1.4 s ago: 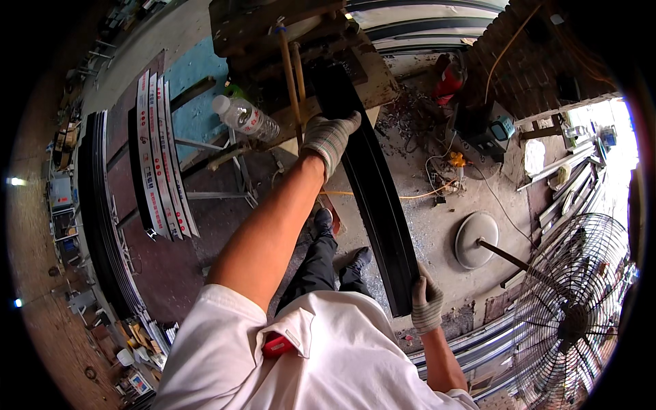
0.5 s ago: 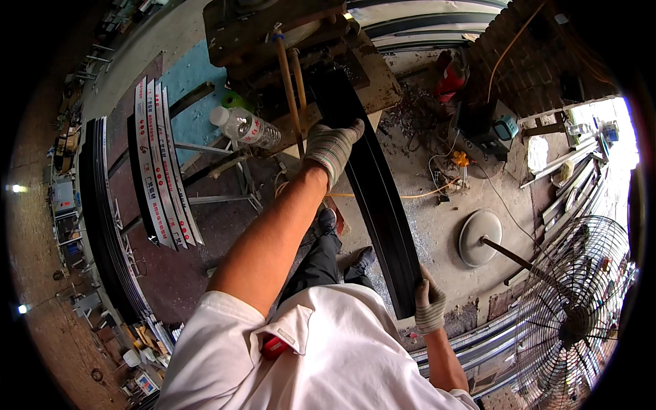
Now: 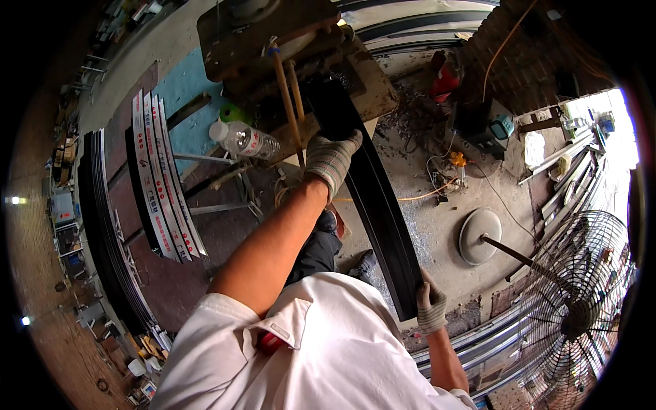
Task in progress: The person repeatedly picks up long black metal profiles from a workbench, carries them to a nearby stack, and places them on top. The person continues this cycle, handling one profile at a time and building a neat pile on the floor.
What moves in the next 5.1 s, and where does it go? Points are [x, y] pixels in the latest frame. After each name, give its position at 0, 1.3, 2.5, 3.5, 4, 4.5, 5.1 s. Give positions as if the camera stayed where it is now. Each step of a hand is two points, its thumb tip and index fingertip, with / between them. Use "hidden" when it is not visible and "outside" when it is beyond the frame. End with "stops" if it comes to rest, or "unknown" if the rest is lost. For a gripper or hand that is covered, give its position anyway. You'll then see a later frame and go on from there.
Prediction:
black metal profile: [374, 197] [365, 185] [444, 262] [411, 213] [397, 202] [399, 198] [396, 192]
left hand: [363, 133]/[344, 142] [347, 119]/[325, 128] [444, 267]/[452, 258] [400, 187]/[394, 190] [363, 132]/[362, 148] [369, 123]/[363, 136] [368, 126]/[357, 144]
right hand: [423, 282]/[420, 270] [405, 252]/[400, 249] [432, 316]/[454, 302] [437, 290]/[441, 277] [428, 285]/[436, 264] [437, 284]/[442, 265] [436, 283]/[440, 267]

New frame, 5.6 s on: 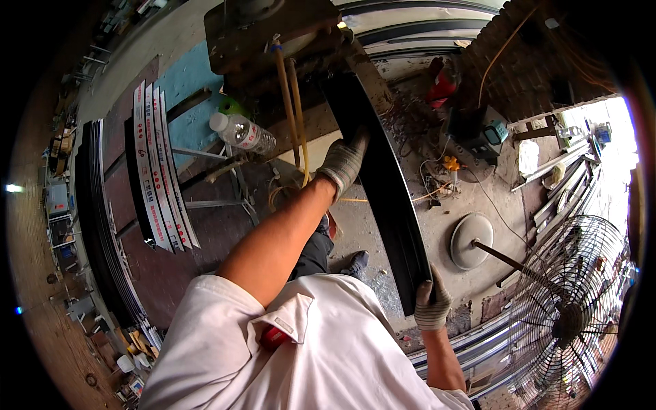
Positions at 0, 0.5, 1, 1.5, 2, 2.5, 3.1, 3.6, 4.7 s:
black metal profile: [386, 188] [385, 190] [379, 185] [391, 195] [370, 222] [198, 210] [123, 188] [146, 171] [130, 185]
left hand: [368, 128]/[353, 146] [364, 128]/[347, 142] [357, 125]/[352, 134] [377, 154]/[363, 155] [391, 274]/[387, 255] [249, 260]/[249, 242] [124, 201]/[130, 198] [143, 180]/[149, 186] [151, 192]/[154, 187]
right hand: [426, 280]/[431, 265] [428, 278]/[431, 263] [418, 268]/[422, 256] [418, 272]/[423, 262] [425, 311]/[434, 298] [287, 295]/[293, 271] [240, 259]/[240, 250] [236, 250]/[236, 243] [153, 216]/[169, 199]

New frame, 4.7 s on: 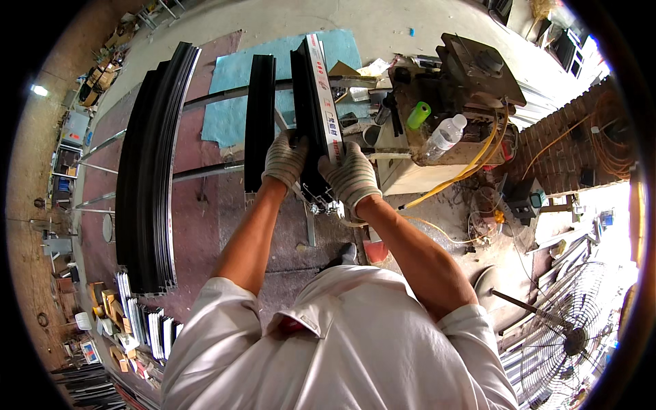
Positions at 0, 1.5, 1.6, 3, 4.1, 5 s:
black metal profile: [318, 115] [488, 242] [487, 241] [486, 220] [488, 216] [469, 215]
left hand: [306, 137]/[301, 135] [500, 188]/[483, 190] [499, 184]/[480, 185] [486, 157]/[468, 157] [493, 165]/[475, 170] [485, 169]/[464, 168]
right hand: [322, 160]/[340, 154] [500, 308]/[499, 296] [499, 306]/[498, 294] [506, 282]/[502, 272] [503, 284]/[498, 277] [480, 277]/[475, 271]

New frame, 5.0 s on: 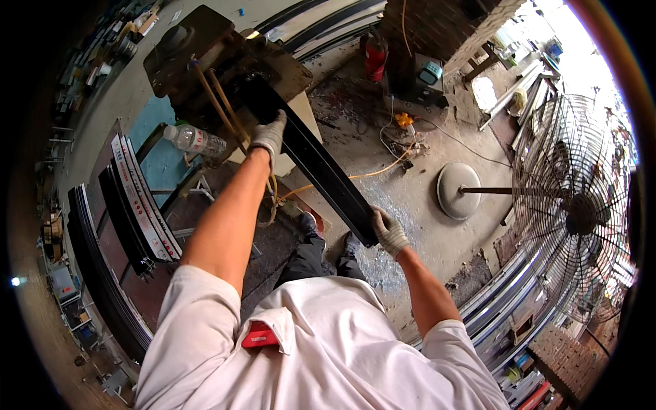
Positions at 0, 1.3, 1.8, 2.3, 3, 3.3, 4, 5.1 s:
black metal profile: [315, 162] [414, 251] [407, 227] [376, 202] [349, 159] [338, 159] [335, 149] [326, 140]
left hand: [287, 109]/[277, 123] [319, 236]/[318, 242] [362, 241]/[357, 215] [391, 215]/[400, 195] [346, 151]/[343, 146] [311, 128]/[315, 139] [301, 109]/[297, 127] [302, 108]/[297, 127]
right hand: [376, 215]/[372, 209] [431, 259]/[441, 271] [424, 251]/[438, 252] [413, 235]/[420, 220] [409, 223]/[417, 199] [399, 227]/[401, 209] [397, 210]/[398, 191] [398, 207]/[398, 194]

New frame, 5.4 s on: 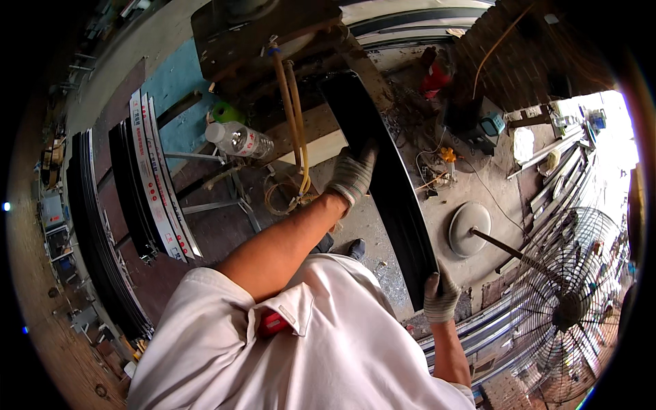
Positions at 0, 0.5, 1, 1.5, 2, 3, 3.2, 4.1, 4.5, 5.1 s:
black metal profile: [123, 197] [123, 197] [123, 197] [123, 197] [123, 197] [123, 202] [138, 186] [131, 196] [129, 196] [113, 211]
black metal profile: [390, 184] [386, 186] [382, 171] [391, 175] [375, 239] [201, 185] [186, 188] [162, 184] [142, 188] [121, 203]
black metal profile: hidden hidden hidden [132, 213] [132, 213] [130, 197] [145, 183] [137, 194] [135, 195] [119, 211]
left hand: [375, 142]/[356, 153] [374, 137]/[354, 146] [370, 133]/[359, 138] [387, 157]/[376, 152] [384, 264]/[375, 237] [122, 215]/[119, 215] [138, 200]/[136, 204] [132, 202]/[131, 205] [129, 206]/[128, 210] [124, 207]/[137, 195]
right hand: [433, 274]/[435, 261] [426, 263]/[430, 251] [412, 244]/[414, 240] [420, 252]/[421, 248] [436, 293]/[439, 282] [291, 266]/[293, 257] [261, 260]/[269, 256] [212, 239]/[221, 234] [183, 228]/[192, 227] [144, 238]/[149, 227]

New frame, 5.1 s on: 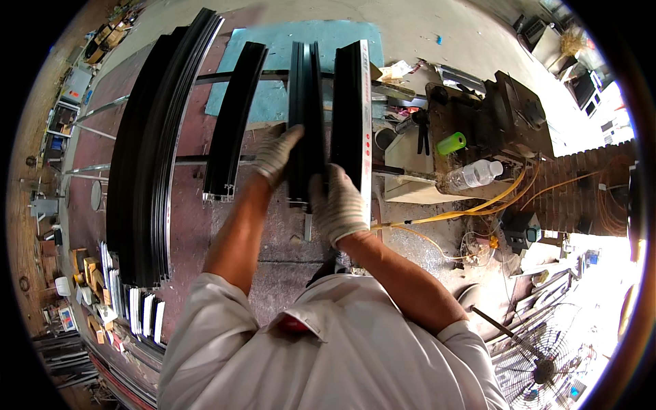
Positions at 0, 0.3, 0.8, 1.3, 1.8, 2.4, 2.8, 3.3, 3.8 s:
black metal profile: [305, 121] [288, 124] stops
black metal profile: [352, 123] [352, 123] [351, 128] [343, 126] [359, 143] [456, 279] [441, 319] [439, 337] [454, 326]
left hand: [301, 127]/[300, 126] [281, 138]/[276, 135] [290, 135]/[281, 130] [333, 147]/[327, 141] [361, 162]/[351, 147] [468, 273]/[460, 262] [431, 285]/[423, 285] [420, 283]/[411, 281] [432, 278]/[423, 280]
right hand: [321, 182]/[333, 173] [353, 187]/[380, 167] [357, 188]/[370, 185] [354, 185]/[365, 186] [387, 212]/[389, 204] [468, 329]/[467, 326] [444, 332]/[438, 340] [441, 348]/[436, 357] [454, 344]/[447, 351]

